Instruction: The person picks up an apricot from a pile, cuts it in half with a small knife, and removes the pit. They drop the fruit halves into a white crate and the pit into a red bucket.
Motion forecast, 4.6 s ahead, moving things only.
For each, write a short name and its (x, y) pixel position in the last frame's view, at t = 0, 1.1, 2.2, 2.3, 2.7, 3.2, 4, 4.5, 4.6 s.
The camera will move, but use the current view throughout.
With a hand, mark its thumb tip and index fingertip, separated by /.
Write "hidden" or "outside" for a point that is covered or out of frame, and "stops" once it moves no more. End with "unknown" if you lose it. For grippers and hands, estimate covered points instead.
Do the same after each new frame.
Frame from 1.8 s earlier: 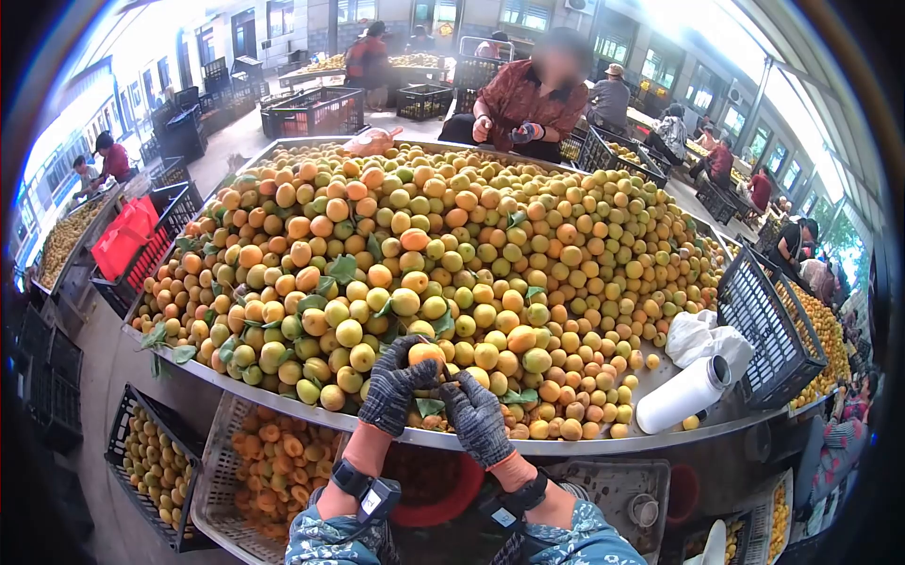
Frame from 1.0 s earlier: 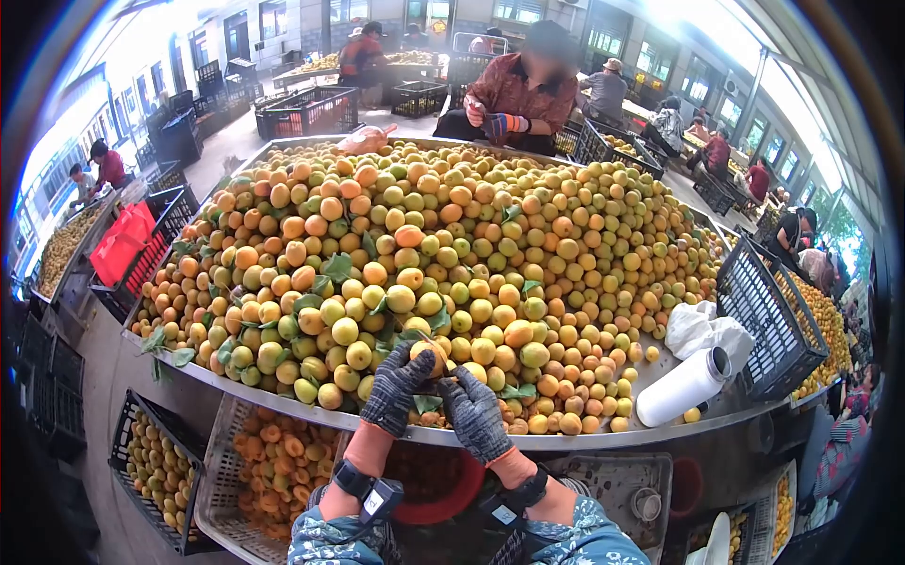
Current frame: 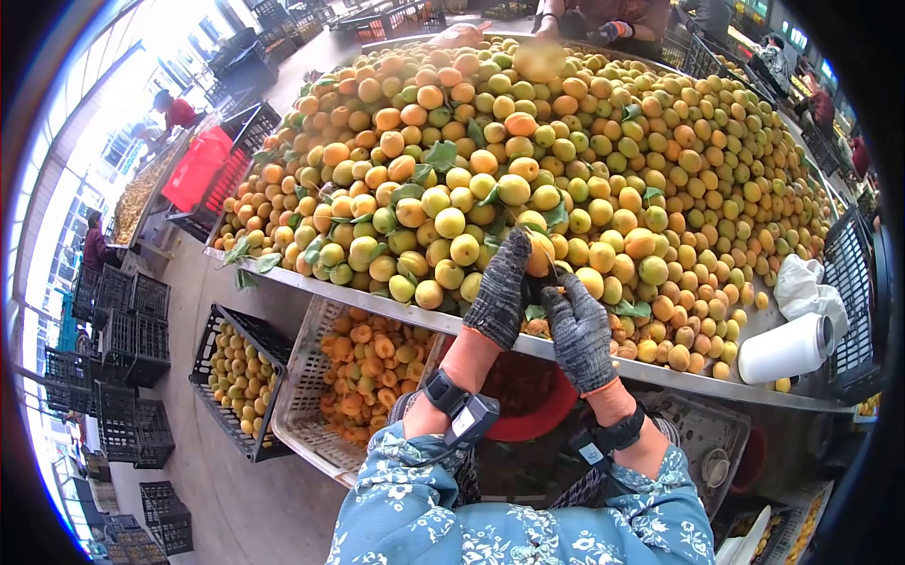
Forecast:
small curved knife with red handle: (553, 275) (549, 269) (540, 275) (541, 276) (535, 275) (586, 279) (647, 253) (622, 271) (640, 267)
yellow-orange apricot: (536, 254) (525, 260) (527, 265) (522, 265) (523, 258) (575, 288) (570, 272) (553, 296) (556, 298)
left hand: (518, 238)/(538, 238) (514, 241)/(522, 240) (526, 254)/(528, 248) (520, 252)/(521, 247) (508, 242)/(522, 237) (567, 281)/(580, 255) (520, 244)/(551, 251) (536, 255)/(559, 257) (539, 254)/(563, 259)
right hand: (549, 293)/(550, 279) (542, 296)/(547, 269) (536, 303)/(544, 279) (539, 298)/(544, 277) (535, 285)/(523, 282) (567, 311)/(571, 262) (618, 279)/(607, 245) (582, 294)/(582, 264) (606, 283)/(603, 255)

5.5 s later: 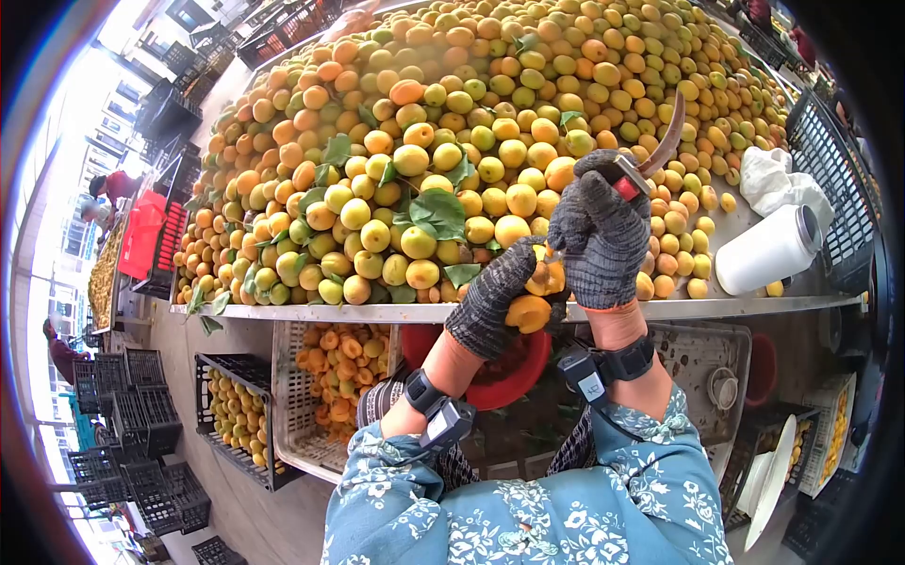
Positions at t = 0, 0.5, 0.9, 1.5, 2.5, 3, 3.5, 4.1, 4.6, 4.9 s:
small curved knife with red handle: (635, 177) (614, 174) (605, 165) (518, 201) (607, 162) (558, 186) (540, 191) (473, 231) (457, 236) (457, 238)
yellow-orange apricot: (536, 292) (529, 292) (511, 275) (463, 258) hidden hidden hidden hidden hidden hidden
ripe orange apricot: (406, 92) (406, 92) (406, 92) (406, 92) (406, 92) (406, 92) (407, 86) (402, 207) stops
left hand: (538, 306)/(540, 253) (528, 294)/(527, 247) (495, 241)/(511, 232) (432, 216)/(457, 220) (255, 292)/(263, 282) (390, 109)/(384, 105) (427, 95)/(395, 81) (393, 222)/(399, 176) (383, 219)/(404, 184) (392, 221)/(409, 188)
right hand: (592, 175)/(583, 166) (587, 166)/(581, 180) (580, 162)/(565, 170) (484, 235)/(483, 233) (572, 166)/(574, 166) (530, 196)/(531, 197) (514, 208)/(513, 201) (477, 234)/(470, 238) (463, 241)/(454, 244) (462, 244)/(453, 248)

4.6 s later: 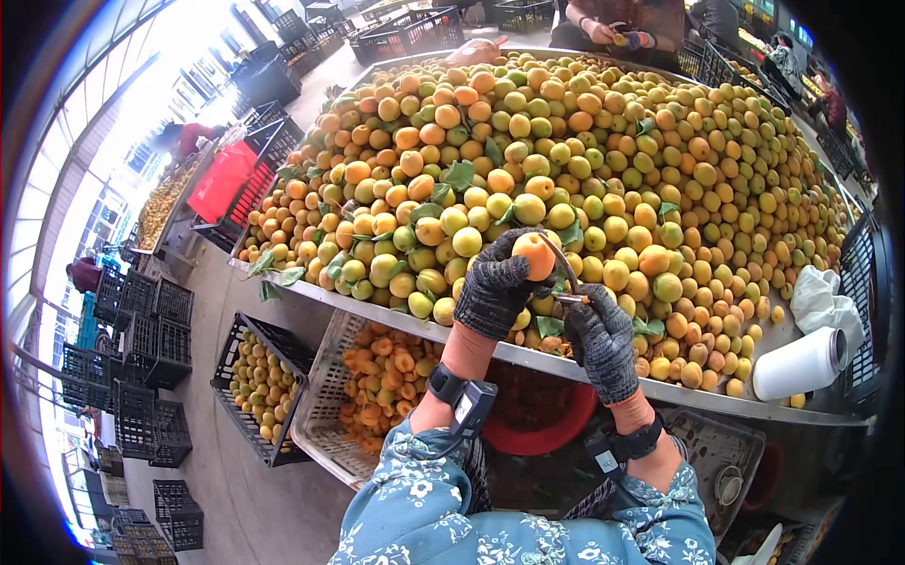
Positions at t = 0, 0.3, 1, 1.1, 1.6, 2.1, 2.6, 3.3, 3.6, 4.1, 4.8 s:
small curved knife with red handle: (573, 295) (573, 297) (564, 300) (570, 293) (580, 293) (579, 289) (578, 292) (565, 292) (564, 301) (613, 277) (605, 287)
ripe orange apricot: (533, 257) (539, 260) (540, 255) (556, 264) (566, 269) (565, 268) (565, 269) (555, 272) (546, 262) (586, 292) (571, 297)
left hand: (522, 262)/(538, 235) (529, 267)/(542, 240) (528, 256)/(546, 232) (537, 257)/(556, 237) (547, 257)/(564, 250) (548, 255)/(562, 246) (545, 256)/(558, 255) (548, 256)/(558, 255) (529, 242)/(551, 246) (581, 272)/(587, 286) (543, 252)/(579, 268)
right hand: (578, 301)/(566, 300) (577, 303)/(565, 304) (565, 307)/(557, 301) (569, 301)/(561, 293) (574, 303)/(567, 294) (573, 302)/(569, 294) (572, 312)/(569, 296) (562, 309)/(567, 284) (568, 305)/(559, 305) (579, 316)/(594, 263) (583, 320)/(582, 277)

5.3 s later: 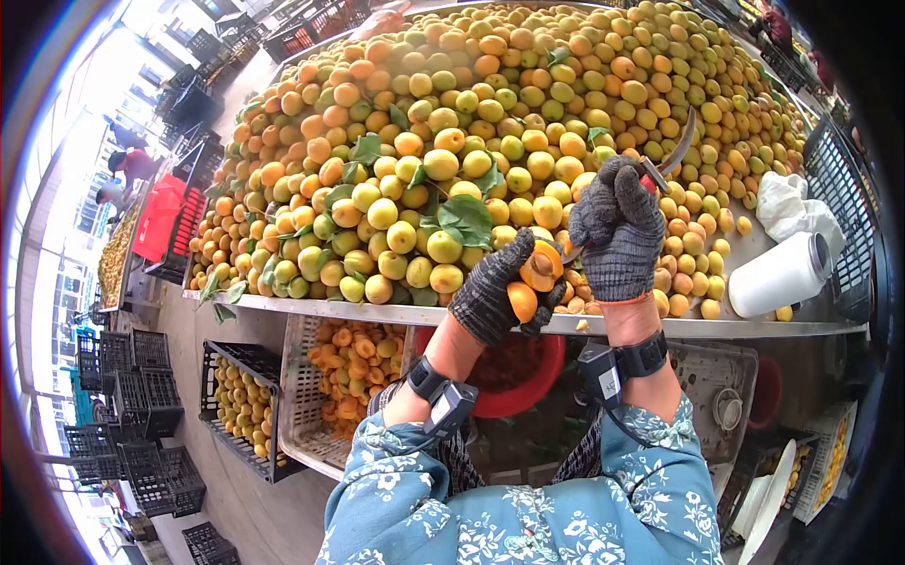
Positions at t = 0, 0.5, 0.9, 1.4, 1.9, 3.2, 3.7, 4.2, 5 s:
small curved knife with red handle: (653, 175) (639, 185) (644, 174) (543, 204) (466, 302) (556, 194) (488, 243) (483, 252) (514, 221)
ripe orange apricot: (534, 278) (544, 293) (528, 274) (485, 257) (297, 353) hidden hidden hidden hidden
yellow apricot: hidden hidden hidden hidden hidden (487, 228) (433, 228) (432, 230) (487, 243)
left hand: (517, 233)/(546, 249) (545, 243)/(566, 244) (522, 231)/(541, 241) (468, 214)/(486, 219) (276, 325)/(298, 335) (496, 244)/(484, 200) (475, 246)/(438, 202) (472, 252)/(445, 210) (511, 270)/(489, 215)
right hand: (632, 169)/(608, 170) (600, 186)/(590, 182) (610, 173)/(600, 178) (508, 230)/(504, 230) (471, 330)/(462, 316) (543, 209)/(547, 203) (491, 244)/(483, 254) (487, 253)/(482, 256) (518, 226)/(511, 226)

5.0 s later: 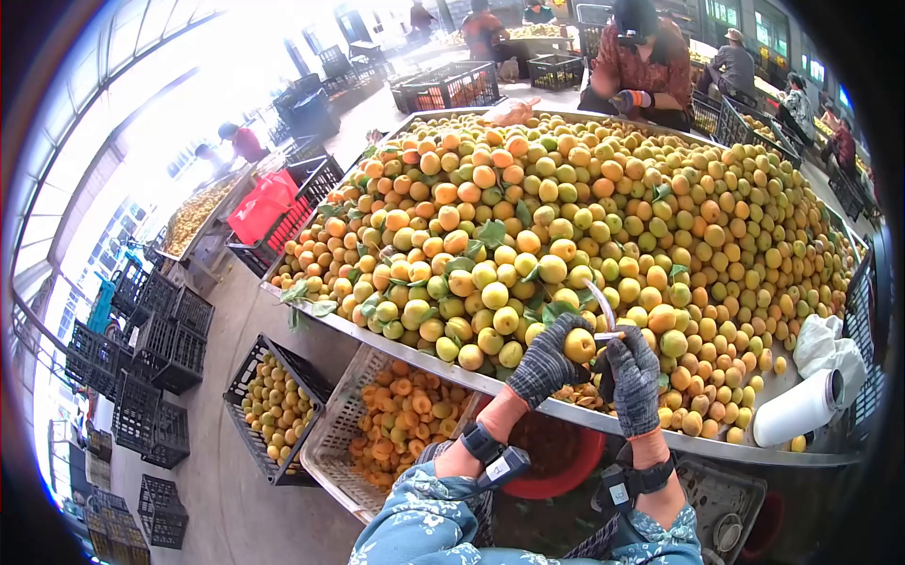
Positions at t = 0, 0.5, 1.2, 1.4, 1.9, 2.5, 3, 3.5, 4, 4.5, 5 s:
small curved knife with red handle: (611, 333) (598, 341) (584, 348) (583, 350) (580, 352) (615, 336) (583, 357) (595, 348) (588, 348) (622, 338) (579, 359)
yellow apricot: (578, 345) (577, 347) (566, 350) (565, 350) (564, 357) (570, 343) (550, 330) (575, 348) (570, 350) (566, 339) (543, 329)
left hand: (590, 371)/(587, 323) (591, 373)/(585, 332) (579, 360)/(570, 332) (580, 351)/(566, 332) (572, 363)/(562, 339) (588, 363)/(576, 328) (570, 358)/(565, 312) (591, 373)/(586, 335) (572, 358)/(571, 332) (586, 362)/(578, 320) (554, 336)/(555, 313)
right hand: (613, 338)/(607, 337) (602, 346)/(595, 345) (582, 351)/(587, 352) (580, 353)/(586, 357) (576, 357)/(583, 362) (626, 337)/(604, 355) (588, 359)/(580, 363) (597, 354)/(594, 353) (589, 360)/(589, 353) (630, 335)/(618, 339) (579, 365)/(582, 365)

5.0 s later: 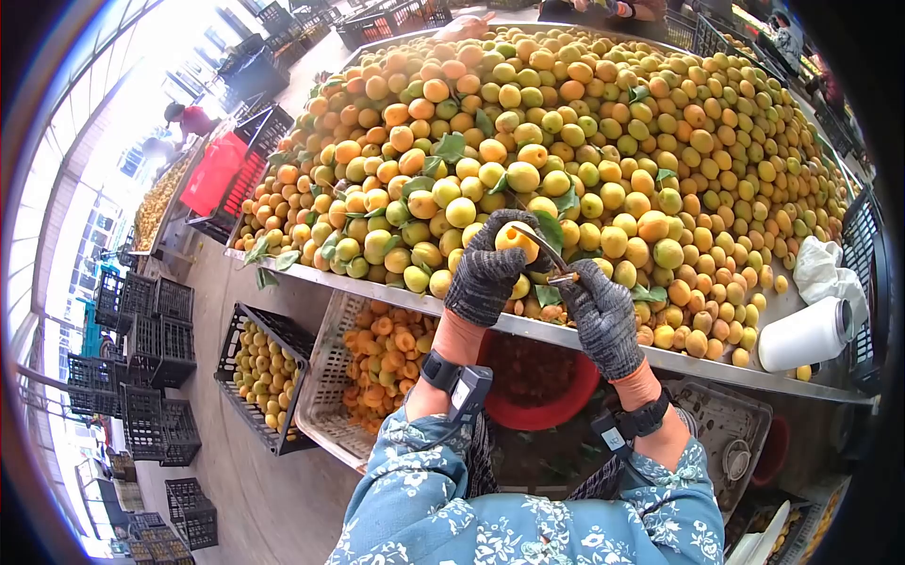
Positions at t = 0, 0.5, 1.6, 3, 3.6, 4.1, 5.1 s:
yellow apricot: (516, 243) (522, 245) (530, 237) (546, 241) (551, 244) (548, 249) (538, 249)
left hand: (530, 250)/(528, 223) (524, 246)/(545, 230) (505, 216)/(539, 222) (524, 227)/(536, 219) (527, 220)/(552, 228) (534, 224)/(548, 225) (521, 227)/(535, 225)
right hand: (564, 282)/(568, 282) (564, 287)/(563, 269) (554, 281)/(557, 263) (560, 275)/(565, 263) (561, 277)/(566, 260) (561, 281)/(569, 264) (549, 282)/(554, 262)

